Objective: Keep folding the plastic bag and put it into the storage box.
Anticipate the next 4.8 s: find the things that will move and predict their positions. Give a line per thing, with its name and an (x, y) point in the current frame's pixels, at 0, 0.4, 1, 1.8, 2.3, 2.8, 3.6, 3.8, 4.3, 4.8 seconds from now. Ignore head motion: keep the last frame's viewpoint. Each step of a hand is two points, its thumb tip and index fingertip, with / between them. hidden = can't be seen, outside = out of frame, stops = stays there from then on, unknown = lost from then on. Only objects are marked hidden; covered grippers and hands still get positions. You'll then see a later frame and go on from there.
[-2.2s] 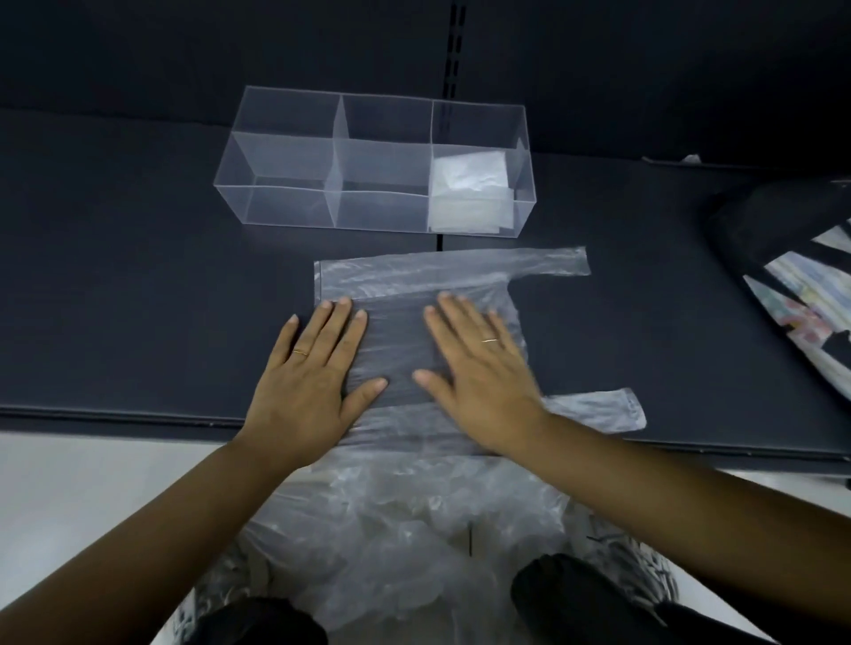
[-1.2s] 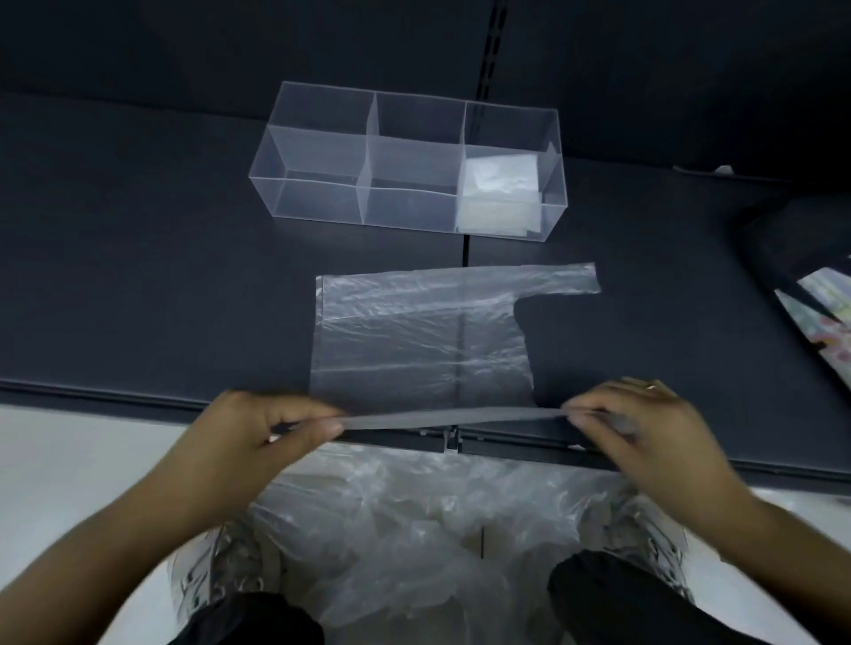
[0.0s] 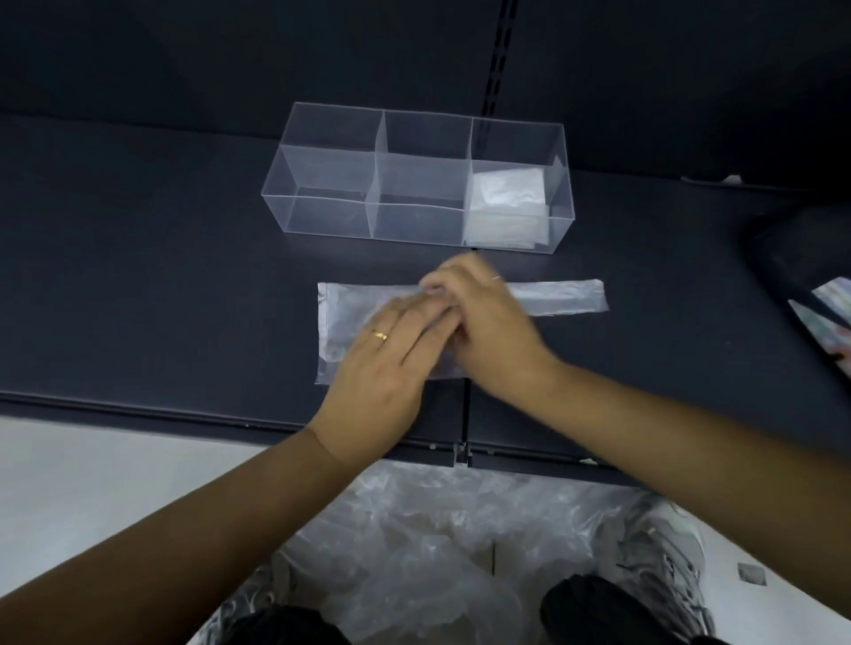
clear plastic bag: (432, 327) (439, 333) (440, 334) (437, 321) (444, 318) (456, 316) (473, 327) (474, 355) (461, 345) (443, 359)
left hand: (408, 329)/(439, 298) (405, 367)/(363, 301) (456, 409)/(446, 337) (350, 330)/(353, 333) (424, 358)/(397, 302) (424, 371)/(396, 316) (421, 374)/(403, 304) (542, 471)/(524, 354) (493, 335)/(527, 328) (364, 289)/(369, 281)
right hand: (453, 312)/(431, 287) (472, 341)/(489, 281) (517, 372)/(524, 370) (515, 312)/(518, 327) (515, 300)/(516, 307) (495, 357)/(506, 289) (606, 330)/(615, 325) (615, 419)/(612, 391) (530, 335)/(483, 359) (496, 380)/(498, 366)

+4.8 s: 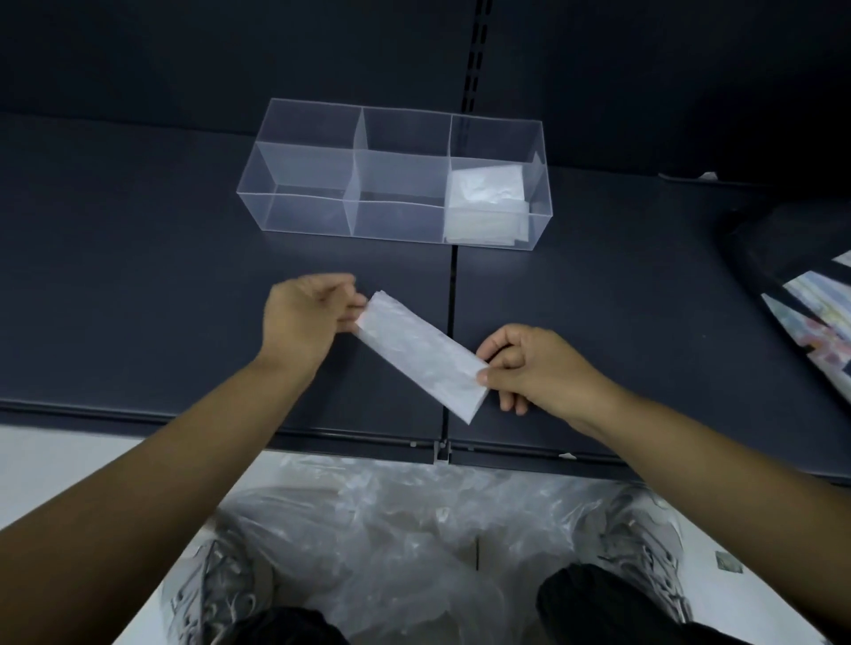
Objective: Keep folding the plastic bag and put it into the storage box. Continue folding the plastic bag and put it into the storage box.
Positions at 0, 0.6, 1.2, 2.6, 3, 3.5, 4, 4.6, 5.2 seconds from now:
clear plastic bag: (423, 356) (422, 345) (415, 338) (439, 348) (495, 177) (476, 207) (486, 199) stops
clear plastic bag: hidden hidden hidden hidden hidden hidden hidden (405, 497) (492, 371)
left hand: (343, 287)/(349, 279) (432, 396)/(452, 358) (373, 306)/(374, 309) (448, 347)/(442, 329) (413, 353)/(412, 353) (416, 385)/(408, 351) (407, 410)/(397, 355) (374, 393)/(439, 411) (363, 337)/(362, 361)
right hand: (476, 376)/(478, 363) (486, 364)/(483, 324) (433, 335)/(442, 337) (448, 338)/(439, 306) (508, 169)/(515, 162) (447, 192)/(462, 220) (438, 495)/(433, 473) (457, 440)/(478, 457) (602, 289)/(600, 326)

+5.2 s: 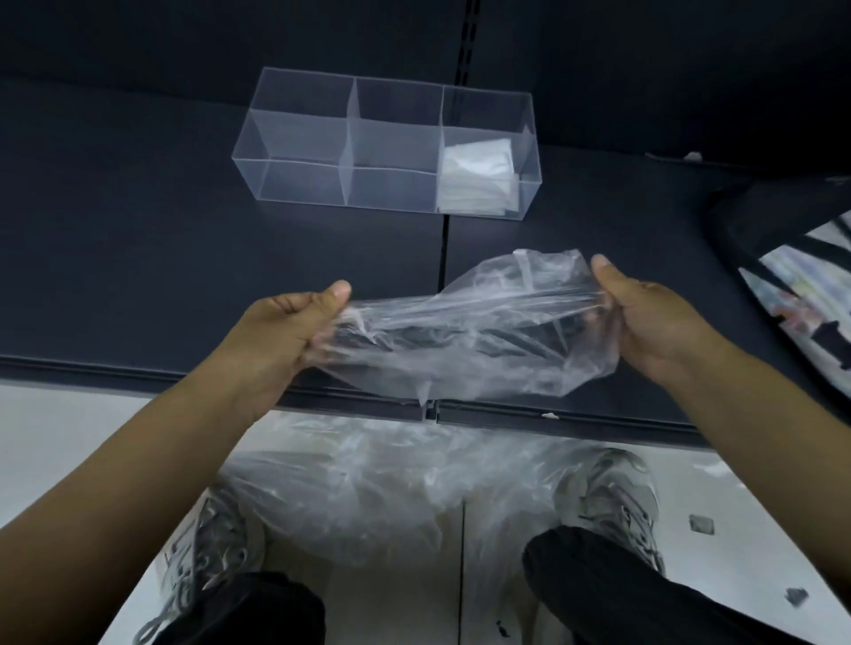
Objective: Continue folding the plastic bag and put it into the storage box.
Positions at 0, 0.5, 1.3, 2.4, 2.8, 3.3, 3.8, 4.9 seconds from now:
clear plastic bag: (479, 330) (515, 302) (485, 341) (500, 339) (479, 330) (399, 312) (406, 297) (416, 300)
left hand: (355, 290)/(353, 318) (405, 306)/(376, 257) (408, 292)/(371, 319) (376, 290)/(355, 327) (421, 240)/(417, 243) (344, 227)/(341, 249) (327, 218)/(326, 234) (300, 344)/(303, 357)
right hand: (586, 255)/(583, 290) (477, 379)/(484, 296) (598, 271)/(595, 276) (545, 218)/(537, 239) (466, 218)/(480, 240) (523, 288)/(516, 297) (594, 216)/(600, 202) (588, 317)/(577, 357)

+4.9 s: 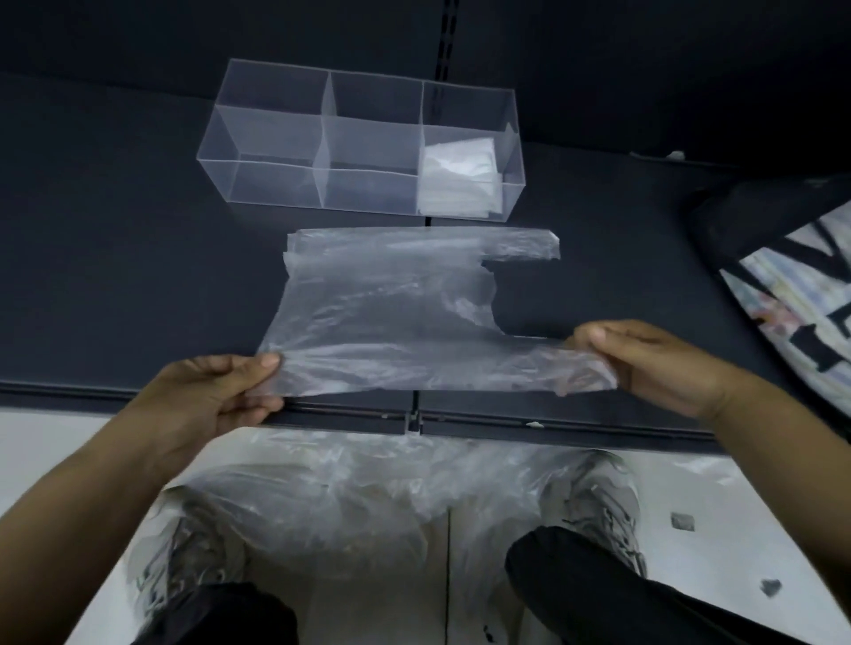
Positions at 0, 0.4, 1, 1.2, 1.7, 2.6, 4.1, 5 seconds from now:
clear plastic bag: (396, 313) (405, 309) (395, 313) (395, 328) (395, 328) (375, 337) (395, 314) (395, 316)
left hand: (275, 359)/(278, 373) (287, 366)/(288, 375) (374, 375)/(361, 324) (400, 442)/(385, 386) (360, 312)/(342, 253) (321, 412)/(342, 407) (361, 339)/(315, 275) (354, 351)/(298, 286)
right hand: (574, 329)/(562, 369) (605, 352)/(599, 337) (380, 339)/(372, 284) (429, 361)/(446, 299) (402, 294)/(418, 241) (450, 407)/(449, 404) (503, 263)/(501, 226) (570, 245)/(600, 208)

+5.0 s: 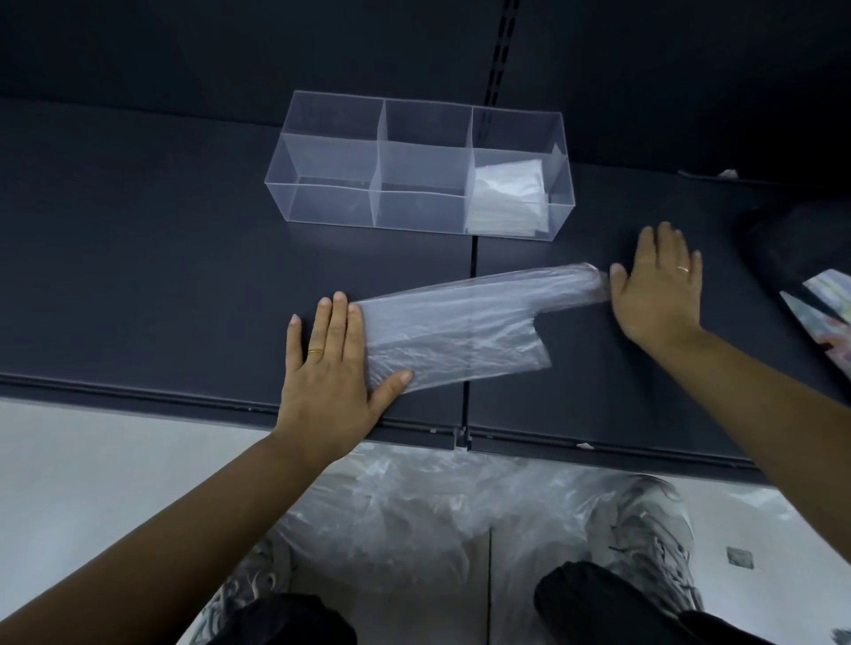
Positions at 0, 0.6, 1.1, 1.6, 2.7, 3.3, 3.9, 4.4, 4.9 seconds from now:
clear plastic bag: (445, 332) (449, 326) (446, 324) (428, 323) (454, 319) (480, 360) (458, 338) (431, 372) (441, 362)
left hand: (407, 365)/(352, 301) (436, 401)/(416, 335) (404, 375)/(404, 360) (315, 328)/(323, 332) (431, 396)/(405, 338) (528, 456)/(512, 345) (462, 317)/(497, 319) (349, 295)/(356, 287) (466, 415)/(474, 376)
right hand: (619, 264)/(650, 228) (538, 351)/(538, 353) (497, 382)/(487, 315) (503, 302)/(510, 311) (574, 298)/(575, 262) (602, 408)/(596, 386) (485, 403)/(470, 385) (482, 393)/(490, 382) (494, 373)/(488, 365)

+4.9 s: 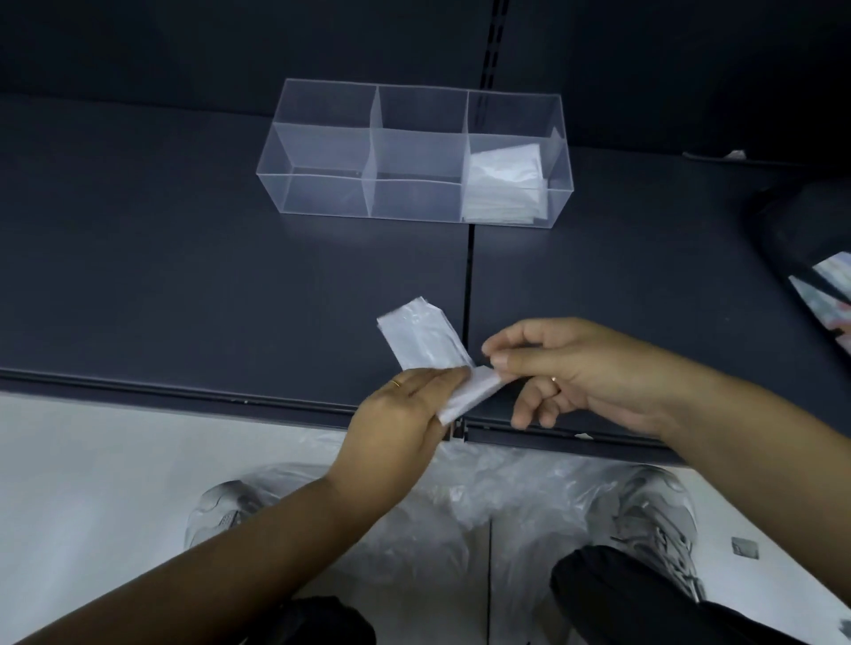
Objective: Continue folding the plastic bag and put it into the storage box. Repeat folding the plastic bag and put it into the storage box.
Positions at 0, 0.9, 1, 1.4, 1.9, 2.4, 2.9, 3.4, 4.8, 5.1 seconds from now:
clear plastic bag: (435, 352) (434, 343) (433, 344) (422, 345) (441, 339) (511, 169) (502, 176) stops
clear plastic bag: hidden hidden hidden hidden hidden hidden hidden hidden (457, 350) (442, 340)
left hand: (461, 406)/(470, 366) (433, 356)/(425, 304) (433, 360)/(408, 299) (441, 367)/(387, 302) (450, 334)/(448, 316) (418, 342)/(410, 324) (427, 364)/(404, 322) (420, 394)/(405, 339) (371, 273)/(341, 244) (503, 387)/(504, 297)
right hand: (487, 363)/(483, 355) (452, 346)/(453, 344) (455, 341)/(451, 341) (431, 345)/(444, 349) (454, 339)/(456, 291) (520, 162)/(537, 166) (472, 182)/(496, 211) (466, 509)/(444, 474) (597, 250)/(612, 245) (474, 366)/(505, 302)

